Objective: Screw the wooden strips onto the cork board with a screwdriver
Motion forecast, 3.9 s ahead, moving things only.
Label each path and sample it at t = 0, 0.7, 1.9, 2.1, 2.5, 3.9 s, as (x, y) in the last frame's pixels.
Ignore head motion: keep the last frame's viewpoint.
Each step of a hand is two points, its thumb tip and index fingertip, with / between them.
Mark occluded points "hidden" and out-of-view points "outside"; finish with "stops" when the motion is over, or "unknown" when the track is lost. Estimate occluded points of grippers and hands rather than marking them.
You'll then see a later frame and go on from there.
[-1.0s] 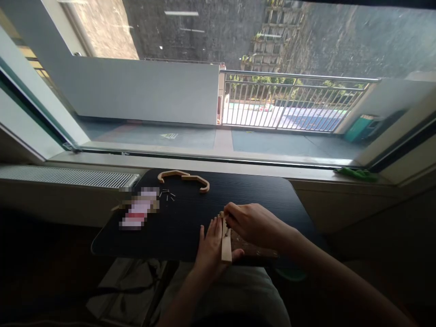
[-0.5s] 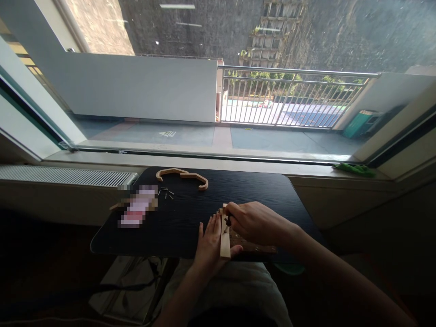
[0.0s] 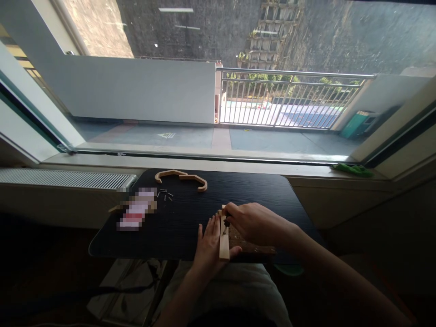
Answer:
right hand: (228, 219)/(232, 220) (225, 219)/(233, 219) (222, 219)/(231, 222) (219, 220)/(224, 221) (224, 223)/(226, 224) (224, 221)/(231, 221)

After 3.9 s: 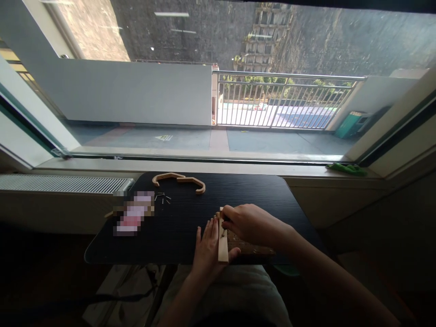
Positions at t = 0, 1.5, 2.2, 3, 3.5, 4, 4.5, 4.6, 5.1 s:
right hand: (224, 223)/(230, 223) (219, 227)/(221, 226) (225, 225)/(226, 226) (223, 226)/(229, 225) (221, 226)/(229, 227) (219, 228)/(228, 226) (217, 229)/(228, 227) (218, 228)/(228, 227) (223, 226)/(221, 224)

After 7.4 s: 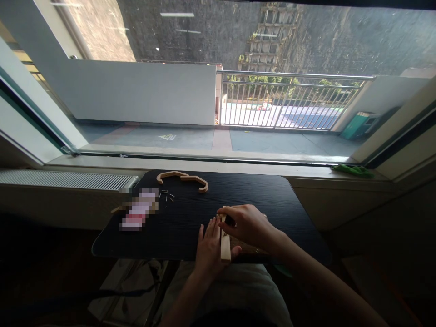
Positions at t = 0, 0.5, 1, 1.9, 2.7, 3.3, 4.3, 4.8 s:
right hand: (220, 221)/(217, 215) (228, 222)/(227, 223) (225, 219)/(226, 218) (220, 224)/(230, 224) (219, 222)/(220, 217) (226, 220)/(223, 215) (224, 220)/(223, 216) (222, 223)/(227, 222)

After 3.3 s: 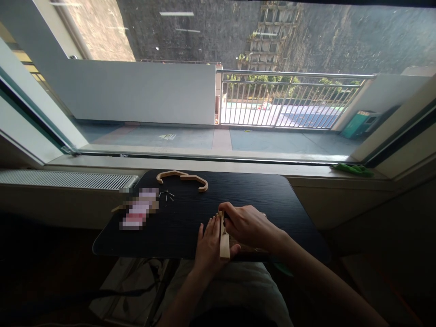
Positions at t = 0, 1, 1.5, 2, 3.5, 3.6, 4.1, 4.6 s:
right hand: (225, 219)/(222, 213) (223, 219)/(222, 215) (221, 222)/(227, 221) (218, 222)/(230, 223) (222, 217)/(223, 214) (222, 218)/(224, 216) (222, 220)/(227, 218) (220, 222)/(232, 220)

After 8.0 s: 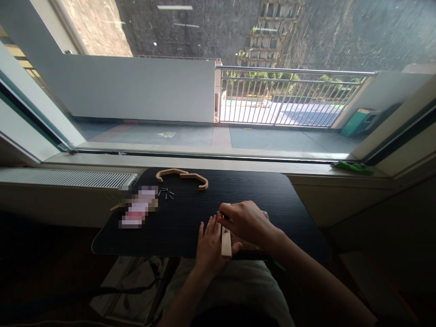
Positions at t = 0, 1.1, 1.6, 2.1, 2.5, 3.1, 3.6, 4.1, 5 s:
right hand: (219, 218)/(226, 220) (226, 219)/(224, 219) (224, 219)/(228, 220) (223, 221)/(230, 220) (222, 219)/(231, 221) (221, 220)/(223, 222) (229, 222)/(221, 220) (232, 222)/(222, 220) (225, 218)/(228, 223)

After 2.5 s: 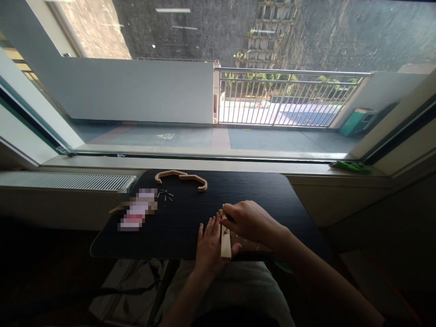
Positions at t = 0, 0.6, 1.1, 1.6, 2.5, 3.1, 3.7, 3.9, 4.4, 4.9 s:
right hand: (221, 220)/(231, 222) (221, 221)/(222, 223) (228, 223)/(221, 221) (231, 223)/(222, 222) (224, 219)/(227, 224) (221, 221)/(228, 223) (219, 220)/(220, 221) (219, 221)/(216, 223) (228, 222)/(218, 217) (224, 220)/(217, 216)

